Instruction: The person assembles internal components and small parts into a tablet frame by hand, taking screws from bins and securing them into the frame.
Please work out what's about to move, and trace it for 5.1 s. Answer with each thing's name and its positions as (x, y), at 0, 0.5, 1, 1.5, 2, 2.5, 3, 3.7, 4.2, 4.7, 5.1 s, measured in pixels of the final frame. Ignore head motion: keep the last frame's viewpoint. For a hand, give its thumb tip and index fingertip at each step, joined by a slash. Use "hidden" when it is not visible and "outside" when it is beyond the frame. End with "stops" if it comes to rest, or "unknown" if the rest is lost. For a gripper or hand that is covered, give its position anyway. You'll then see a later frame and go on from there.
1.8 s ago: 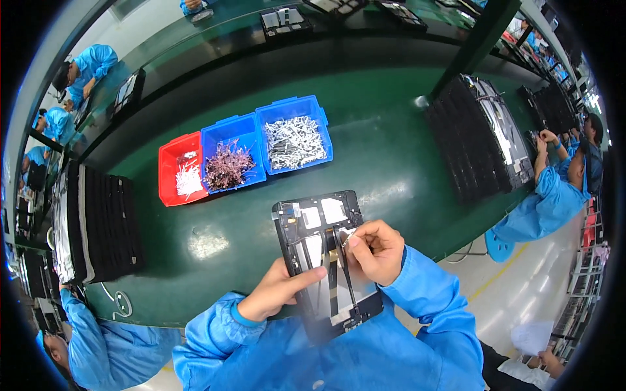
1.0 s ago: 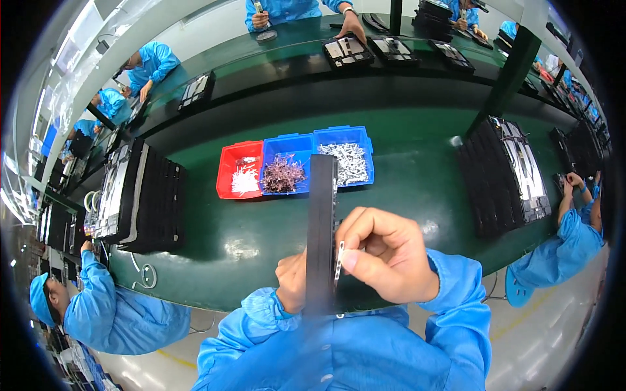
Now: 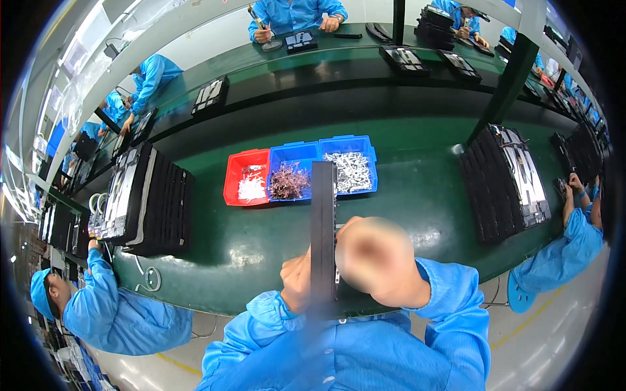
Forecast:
black tablet frame with silver interior: (324, 237) (324, 236) (326, 238) (329, 239) (332, 240) (336, 242) (341, 244) (329, 244) (322, 231) (526, 163) (536, 170)
small white button strip: (337, 266) (339, 267) (340, 270) (342, 270) (344, 271) (350, 272) (352, 277) (346, 276) hidden hidden hidden
left hand: (331, 265)/(322, 236) (332, 264)/(323, 235) (331, 263)/(321, 234) (334, 261)/(321, 232) (334, 261)/(320, 232) (338, 265)/(325, 236) (337, 265)/(326, 238) (337, 274)/(334, 254) (299, 252)/(304, 229) (344, 248)/(343, 224) (346, 249)/(348, 235)
right hand: (342, 262)/(345, 260) (341, 265)/(345, 263) (343, 271)/(348, 270) (343, 267)/(351, 269) (345, 262)/(349, 256) (349, 287)/(353, 247) (351, 265)/(350, 238) (344, 297)/(351, 251) (384, 242)/(383, 210) (553, 180)/(550, 168) (558, 182)/(552, 175)

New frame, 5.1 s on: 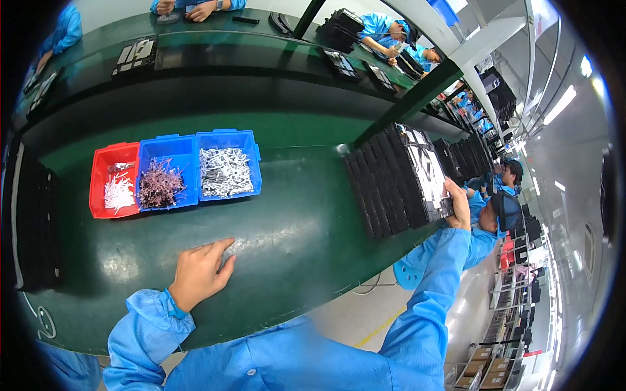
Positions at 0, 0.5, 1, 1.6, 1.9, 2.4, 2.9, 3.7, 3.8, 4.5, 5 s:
thin flex strip with pink tab: hidden hidden hidden hidden hidden (145, 204) (188, 233) (211, 248) (218, 247) (218, 251) (219, 245)
left hand: (232, 259)/(232, 244) (230, 258)/(231, 250) (228, 260)/(229, 251) (185, 227)/(184, 219) (160, 214)/(154, 202) (148, 208)/(146, 201) (180, 238)/(180, 229) (200, 246)/(202, 238) (204, 249)/(206, 240) (213, 257)/(213, 246) (207, 250)/(209, 245)
right hand: (448, 183)/(440, 176) (431, 182)/(443, 166) (417, 195)/(436, 167) (302, 191)/(304, 180) (288, 164)/(287, 167) (287, 168)/(286, 171) (267, 199)/(267, 194) (224, 255)/(223, 251) (222, 256)/(220, 249) (223, 254)/(226, 251) (234, 243)/(235, 241)

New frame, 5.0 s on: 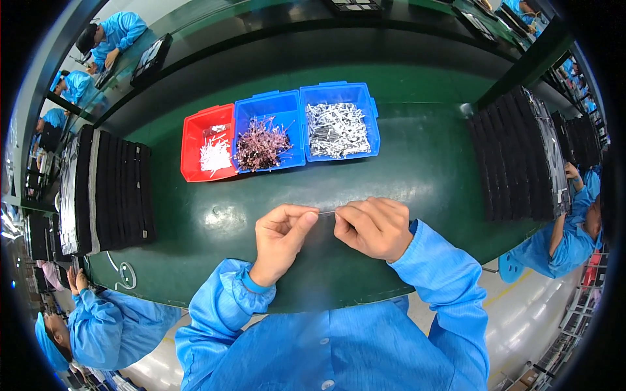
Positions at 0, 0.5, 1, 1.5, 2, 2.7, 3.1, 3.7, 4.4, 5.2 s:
left hand: (311, 216)/(315, 210) (307, 212)/(311, 206) (312, 215)/(316, 211) (305, 210)/(309, 206) (321, 228)/(323, 215) (322, 230)/(325, 216) (321, 227)/(324, 211) (320, 228)/(325, 217) (321, 223)/(320, 212) (317, 224)/(313, 220)
right hand: (343, 211)/(344, 210) (344, 215)/(347, 205) (341, 216)/(343, 215) (345, 219)/(346, 212) (333, 227)/(335, 220) (334, 229)/(334, 225) (340, 223)/(338, 218) (337, 225)/(336, 221) (340, 222)/(339, 218) (335, 233)/(332, 226)

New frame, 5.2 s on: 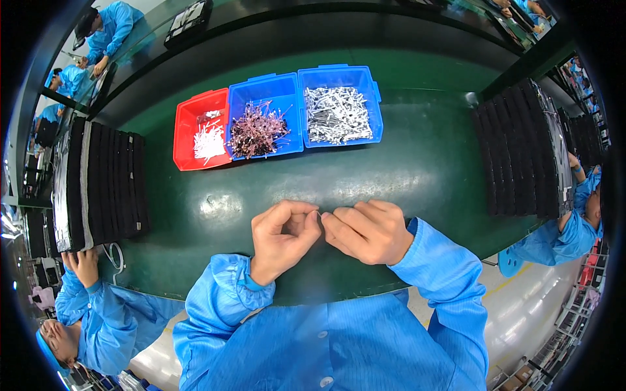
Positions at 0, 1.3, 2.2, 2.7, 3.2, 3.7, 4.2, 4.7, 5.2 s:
black tablet frame with silver interior: (553, 146) (553, 146) (553, 146) (553, 146) (553, 146) (549, 146) (552, 155) (499, 225) (396, 248)
stack of black tablet frames: (516, 152) (516, 152) (516, 152) (516, 152) (516, 152) (525, 155) (530, 163) (455, 233) (351, 263)
thin flex strip with pink tab: (320, 214) (325, 214) (325, 202) (325, 193) (339, 197) (319, 202) (330, 203) (360, 241) (202, 265)
left hand: (315, 214)/(312, 210) (316, 217)/(317, 210) (307, 202)/(307, 199) (323, 197)/(323, 193) (332, 201)/(331, 197) (313, 204)/(311, 201) (320, 204)/(318, 202) (343, 244)/(344, 241) (195, 279)/(197, 273)
right hand: (334, 224)/(331, 217) (336, 217)/(338, 213) (341, 210)/(347, 207) (498, 166)/(489, 164) (568, 233)/(565, 217) (536, 181)/(532, 165) (528, 195)/(525, 176) (518, 228)/(515, 208) (396, 241)/(391, 217)

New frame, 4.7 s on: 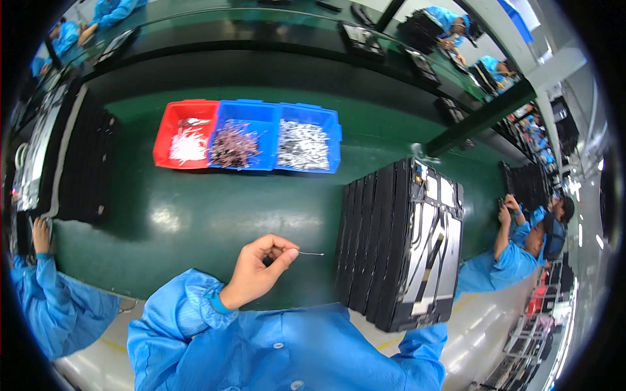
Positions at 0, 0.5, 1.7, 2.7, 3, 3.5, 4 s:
black tablet frame with silver interior: (430, 244) (333, 265) (229, 263) (148, 271) (119, 249) (80, 228) (57, 178)
stack of black tablet frames: (391, 244) (303, 268) (198, 268) (159, 279) (131, 254) (96, 234) (76, 185)
stack of tablet frames with gray foam layer: (66, 156) (66, 156) (58, 166) (27, 155) stops
thin flex strip with pink tab: (308, 253) (158, 261) (134, 162) (78, 238) hidden hidden hidden
left hand: (294, 254)/(294, 252) (150, 274)/(152, 269) (128, 167)/(126, 164) (74, 256)/(75, 247) (115, 339)/(114, 327) (117, 319)/(113, 302) (89, 271)/(90, 262)
right hand: (450, 255)/(447, 239) (336, 262)/(332, 241) (261, 283)/(255, 256) (236, 310)/(228, 272) (177, 302)/(183, 237) (150, 265)/(152, 211) (128, 228)/(122, 176)

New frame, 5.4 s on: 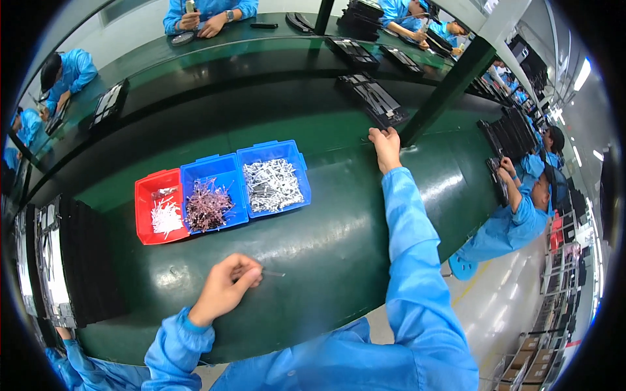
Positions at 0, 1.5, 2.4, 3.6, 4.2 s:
thin flex strip with pink tab: (272, 274) (324, 266) (328, 272) (265, 290) (265, 288)
black tablet frame with silver interior: (372, 99) (352, 245) (335, 273) (305, 300) (305, 300)
left hand: (256, 271)/(256, 268) (313, 267)/(313, 261) (319, 278)/(317, 273) (259, 295)/(256, 290) (256, 293)/(255, 287)
right hand: (368, 129)/(383, 124) (370, 319)/(347, 319) (341, 229)/(354, 216) (275, 296)/(268, 288) (277, 290)/(274, 286)

